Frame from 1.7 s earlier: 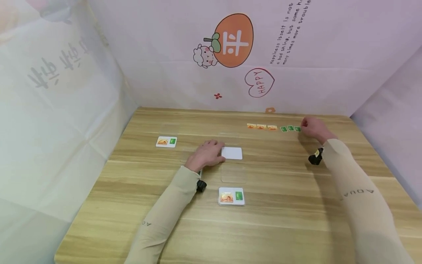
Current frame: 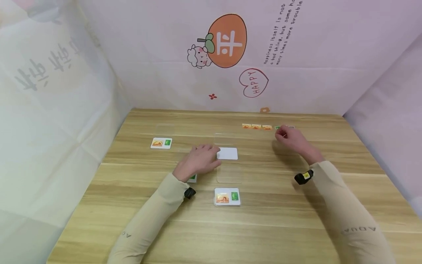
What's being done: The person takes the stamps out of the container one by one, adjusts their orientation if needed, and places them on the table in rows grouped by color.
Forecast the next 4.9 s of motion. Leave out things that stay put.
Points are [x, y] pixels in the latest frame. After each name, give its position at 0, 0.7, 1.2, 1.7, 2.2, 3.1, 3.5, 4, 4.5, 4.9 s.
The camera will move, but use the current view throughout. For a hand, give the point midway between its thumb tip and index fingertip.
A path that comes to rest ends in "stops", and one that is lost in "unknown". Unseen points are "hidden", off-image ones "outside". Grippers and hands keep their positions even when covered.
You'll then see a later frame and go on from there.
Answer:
left hand: [225, 157] [225, 165] [227, 178] [227, 189] [224, 195] stops
right hand: [280, 135] [270, 140] [261, 149] [252, 160] [243, 171] [232, 193] stops

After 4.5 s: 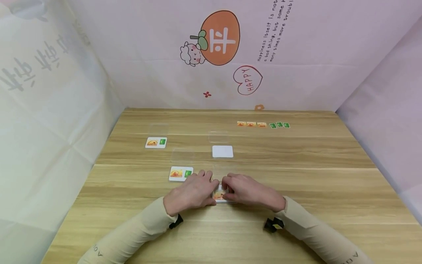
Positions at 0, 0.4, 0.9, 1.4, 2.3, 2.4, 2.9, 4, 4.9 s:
orange stamp: [219, 195] [219, 196] [221, 196] [223, 197] [228, 185] [229, 184] [229, 175] [231, 159] [231, 147]
right hand: [228, 194] [229, 192] [229, 191] [232, 193] [240, 182] [240, 181] [240, 174] [241, 159] [241, 145]

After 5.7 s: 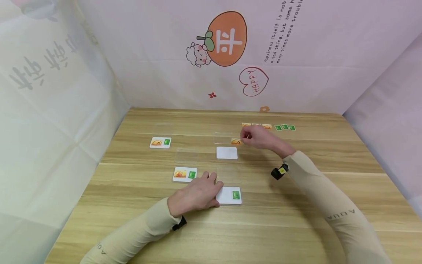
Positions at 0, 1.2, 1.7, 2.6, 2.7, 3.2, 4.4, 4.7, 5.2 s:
orange stamp: [237, 142] [235, 134] [235, 131] [236, 126] stops
right hand: [247, 140] [245, 132] [245, 130] [245, 124] stops

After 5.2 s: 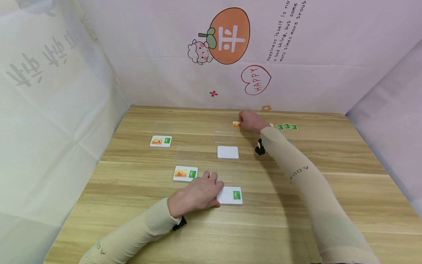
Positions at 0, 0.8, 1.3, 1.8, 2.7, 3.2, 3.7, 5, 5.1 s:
right hand: [246, 122] [245, 122] [247, 121] [250, 120] [248, 124] [248, 128] [248, 135] [243, 159] [243, 161]

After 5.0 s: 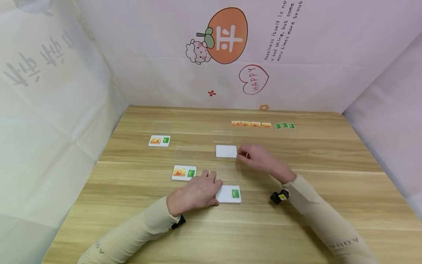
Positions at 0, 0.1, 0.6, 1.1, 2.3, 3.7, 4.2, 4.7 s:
green stamp: [235, 194] [235, 194] [235, 194] [235, 194] [236, 193] [235, 189] [241, 178] [243, 171]
right hand: [242, 158] [241, 160] [239, 172] [237, 181] [241, 193] [243, 187] [249, 177] [252, 170]

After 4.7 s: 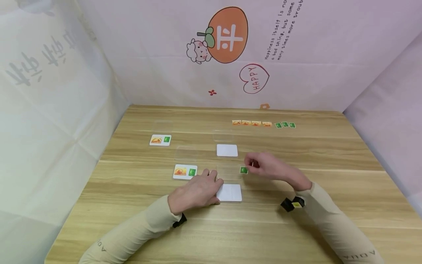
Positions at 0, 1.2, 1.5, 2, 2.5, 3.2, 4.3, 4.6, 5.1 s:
green stamp: [244, 170] [254, 152] [258, 149] [266, 146] [271, 143] [277, 141] [289, 137] [291, 136] [296, 133]
right hand: [252, 169] [262, 150] [266, 147] [273, 143] [280, 140] [286, 138] [295, 134] [297, 133] [303, 131]

